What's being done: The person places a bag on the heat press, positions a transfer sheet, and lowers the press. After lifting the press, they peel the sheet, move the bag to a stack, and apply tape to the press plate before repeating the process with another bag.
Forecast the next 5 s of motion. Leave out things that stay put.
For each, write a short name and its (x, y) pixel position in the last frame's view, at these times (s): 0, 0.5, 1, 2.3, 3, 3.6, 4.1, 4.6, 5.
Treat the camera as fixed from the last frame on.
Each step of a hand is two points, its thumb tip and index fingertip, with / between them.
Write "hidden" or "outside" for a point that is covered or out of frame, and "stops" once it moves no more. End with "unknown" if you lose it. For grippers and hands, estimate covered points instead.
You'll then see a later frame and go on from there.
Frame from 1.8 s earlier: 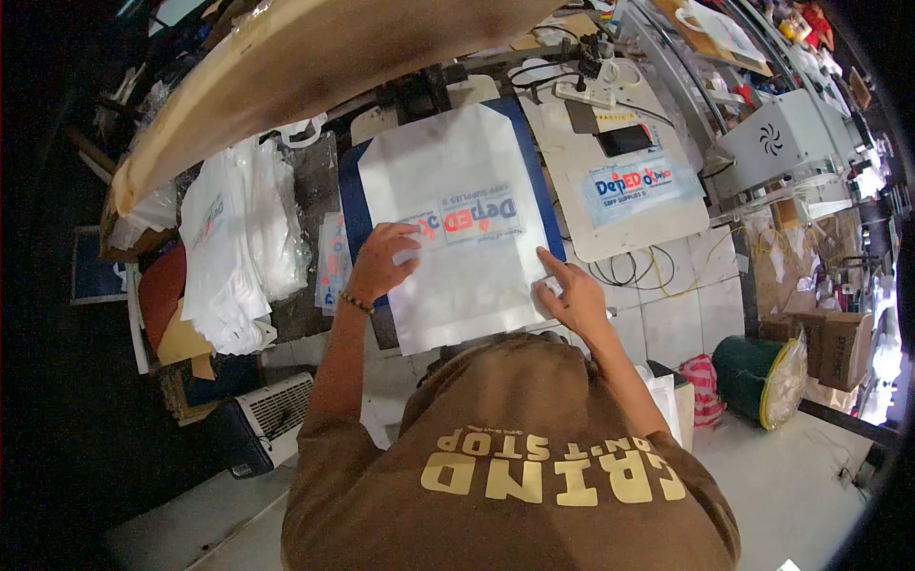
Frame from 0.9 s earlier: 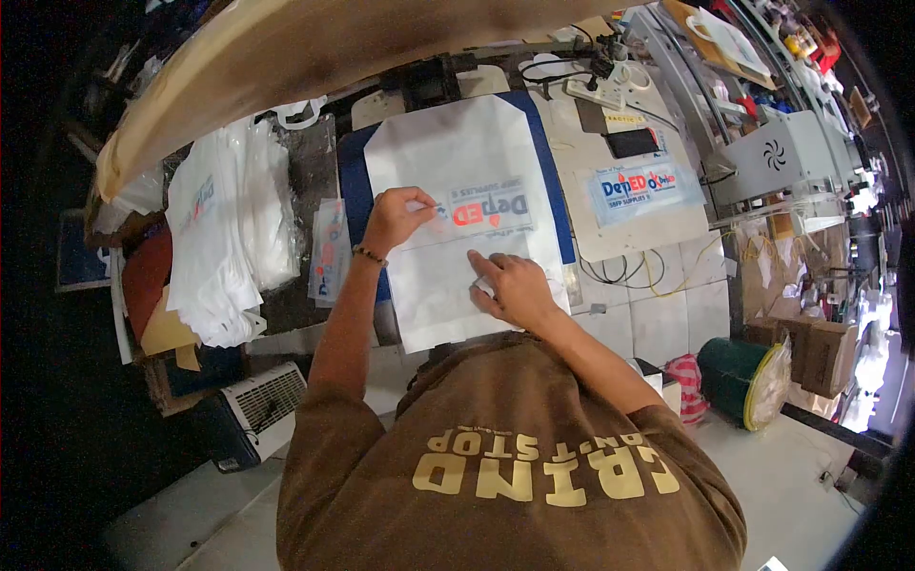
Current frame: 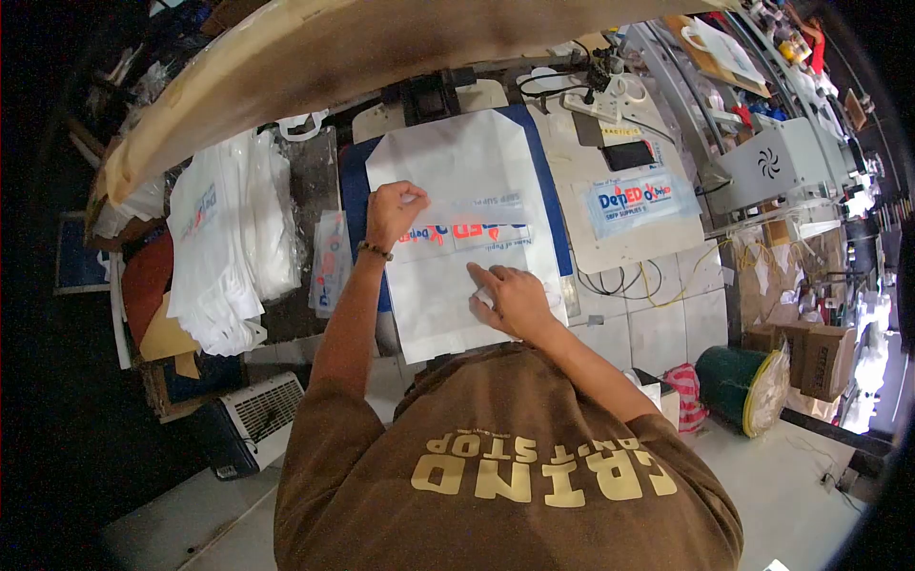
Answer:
white printed tote bag: (463, 236) (463, 236) (464, 232) (655, 454) (647, 408) stops
white printed tote bag: (204, 236) (204, 236) (204, 236) (204, 236) (204, 236) (204, 236) (204, 236) (196, 242) (345, 266)
translucent transfer film: (469, 214) (355, 147) (342, 237) (670, 428) (491, 350) (335, 267) (315, 274) (316, 286) (316, 286)
translucent transfer film: (200, 213) (200, 213) (200, 213) (200, 213) (200, 213) (200, 213) (200, 213) (199, 222) (348, 257)
crumpled white cloth: (486, 298) (513, 299) (554, 292) (600, 456) (564, 436) (600, 385) (494, 347) (420, 330) (459, 318)
left hand: (425, 198)/(418, 193) (308, 177)/(304, 174) (354, 252)/(343, 251) (666, 430)/(685, 420) (563, 398)/(572, 381) (332, 296)/(312, 288) (299, 297)/(290, 292) (193, 259)/(188, 250) (419, 347)/(416, 331)
right hand: (478, 298)/(475, 263) (500, 303)/(500, 272) (542, 287)/(565, 278) (622, 457)/(618, 458) (583, 439)/(580, 430) (619, 354)/(604, 356) (475, 333)/(485, 313) (413, 320)/(406, 304) (409, 292)/(421, 286)

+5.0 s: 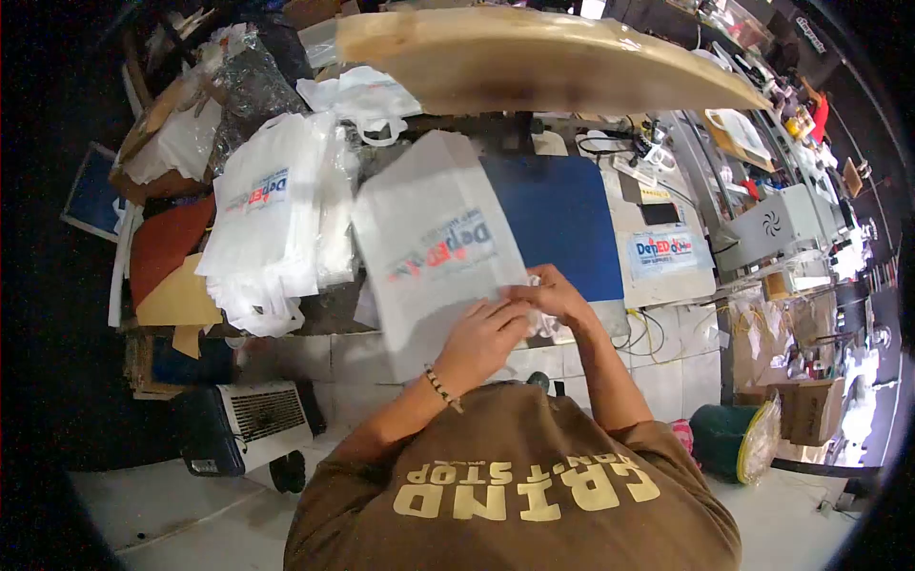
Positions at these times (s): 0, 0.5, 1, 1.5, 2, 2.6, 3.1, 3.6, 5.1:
white printed tote bag: (436, 257) (510, 278) (513, 263) (527, 254) stops
translucent transfer film: (440, 250) (525, 272) (527, 256) (542, 248) (544, 249) (549, 254) (549, 263) (548, 262) (544, 244)
crumpled white cloth: (542, 317) (625, 326) (624, 316) (635, 318) (566, 308) (563, 300) (575, 302) (575, 303) (539, 279)
left hand: (517, 332)/(520, 315) (459, 264)/(438, 243) (459, 214)/(449, 199) (479, 197)/(472, 175) (487, 253)/(469, 223) (543, 286)/(551, 279) (510, 251)/(520, 239) (511, 254)/(522, 247) (515, 223)/(513, 220)
right hand: (504, 287)/(507, 288) (596, 297)/(596, 300) (597, 294)/(606, 294) (608, 295)/(621, 305) (553, 307)/(555, 291) (551, 273)/(549, 275) (566, 279)/(566, 280) (565, 277)/(564, 279) (530, 272)/(533, 249)

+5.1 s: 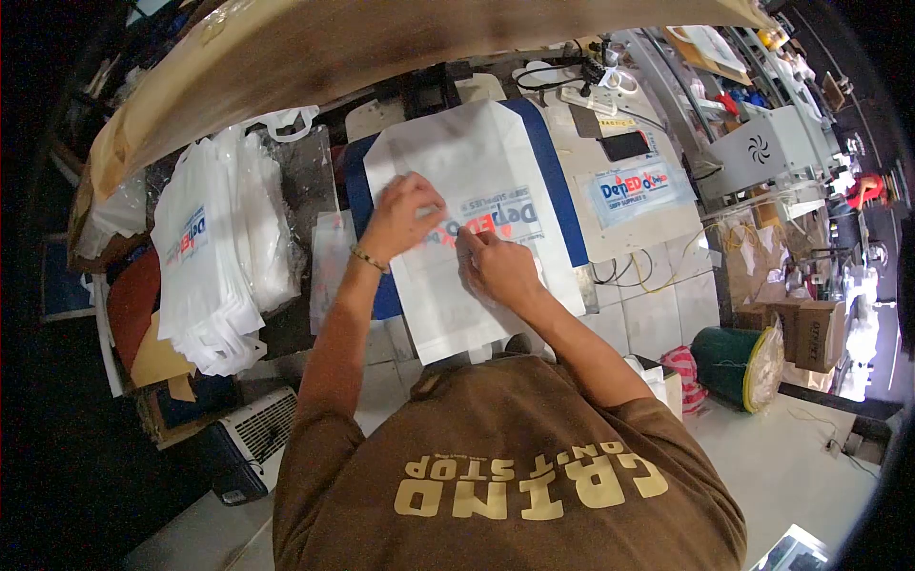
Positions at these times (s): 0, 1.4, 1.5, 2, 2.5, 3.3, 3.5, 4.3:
translucent transfer film: (479, 223) (522, 247) (522, 247) hidden hidden hidden hidden hidden
crumpled white cloth: (476, 271) (609, 367) (658, 350) (565, 415) (544, 369) (298, 306) (303, 319) (303, 319)
heat press upper platen with lever: (350, 51) (398, 30) (426, 75) (477, 228) (469, 206) stops
right hand: (469, 258)/(469, 230) (592, 332)/(587, 329) (646, 302)/(640, 314) (524, 419)/(535, 375) (514, 342)/(528, 334) (472, 385)/(470, 352) (469, 380)/(471, 345) (488, 351)/(484, 331)

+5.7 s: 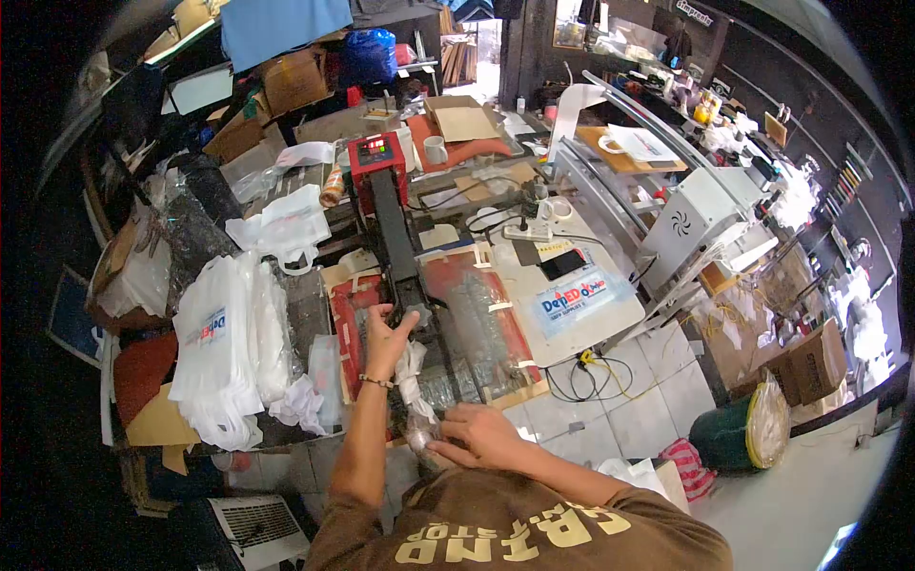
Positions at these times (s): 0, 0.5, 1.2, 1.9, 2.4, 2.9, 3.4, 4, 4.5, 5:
heat press upper platen with lever: (432, 328) (432, 328) (432, 328) (432, 328) (425, 323) (423, 321) (421, 319) (422, 324) (399, 266) (378, 212)
left hand: (416, 311)/(388, 302) (418, 312)/(392, 307) (418, 312)/(393, 306) (419, 313)/(393, 308) (377, 286)/(381, 278) unknown
right hand: (434, 443)/(453, 436) (433, 443)/(451, 435) (432, 444)/(449, 436) (427, 471)/(446, 438) (397, 471)/(441, 407) unknown

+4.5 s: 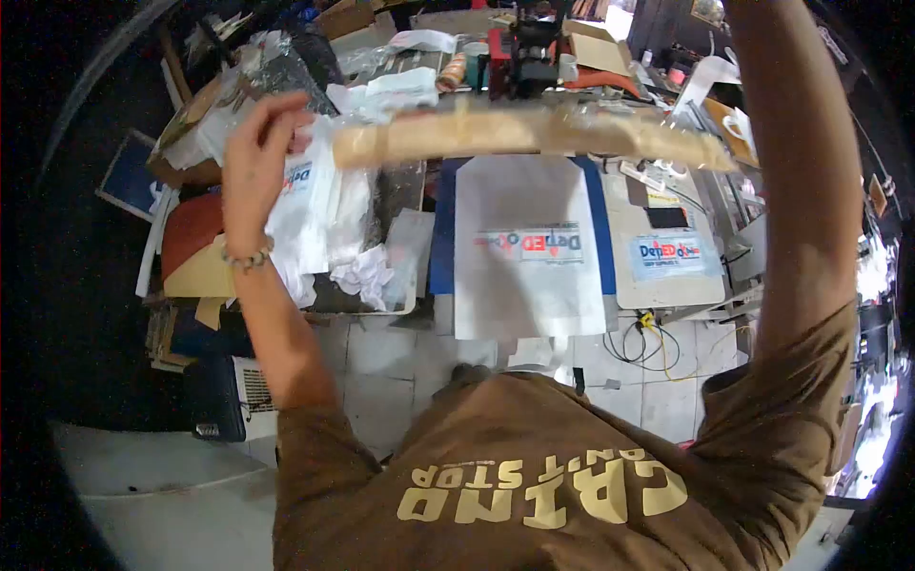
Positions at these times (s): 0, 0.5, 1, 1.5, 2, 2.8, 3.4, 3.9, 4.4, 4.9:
crumpled white cloth: (365, 276) (357, 261) (540, 271) (516, 236) (545, 218) (560, 233) (586, 252) (596, 248) (584, 234) (626, 241)
heat press upper platen with lever: (546, 146) (533, 92) (514, 65) stops

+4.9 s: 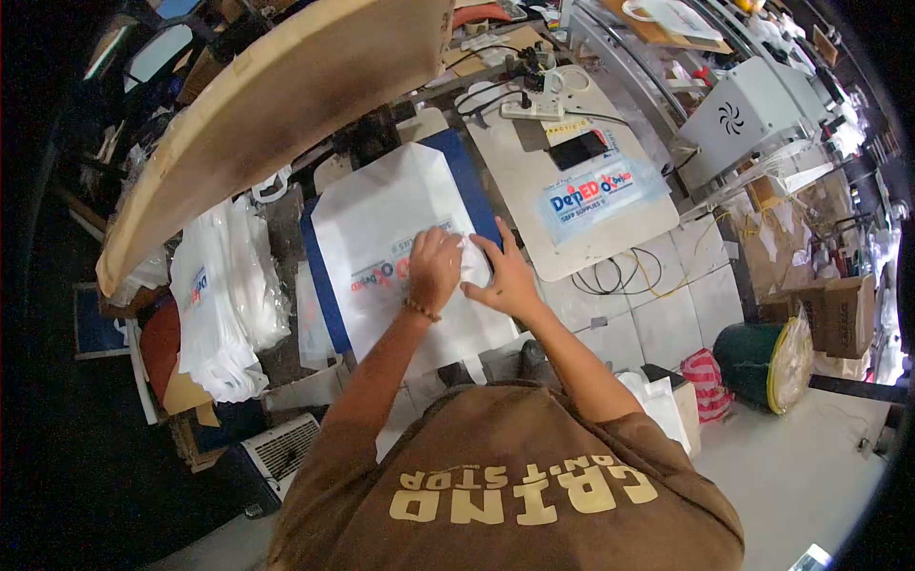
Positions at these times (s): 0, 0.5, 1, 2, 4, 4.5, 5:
crumpled white cloth: (470, 261) (450, 248) (443, 248) hidden hidden hidden (358, 282)
left hand: (454, 239)/(457, 229) (440, 233)/(437, 230) (431, 233)/(428, 232) (430, 240)/(425, 239) (371, 269)/(363, 258) (384, 292)/(378, 276) (365, 277)/(361, 271)

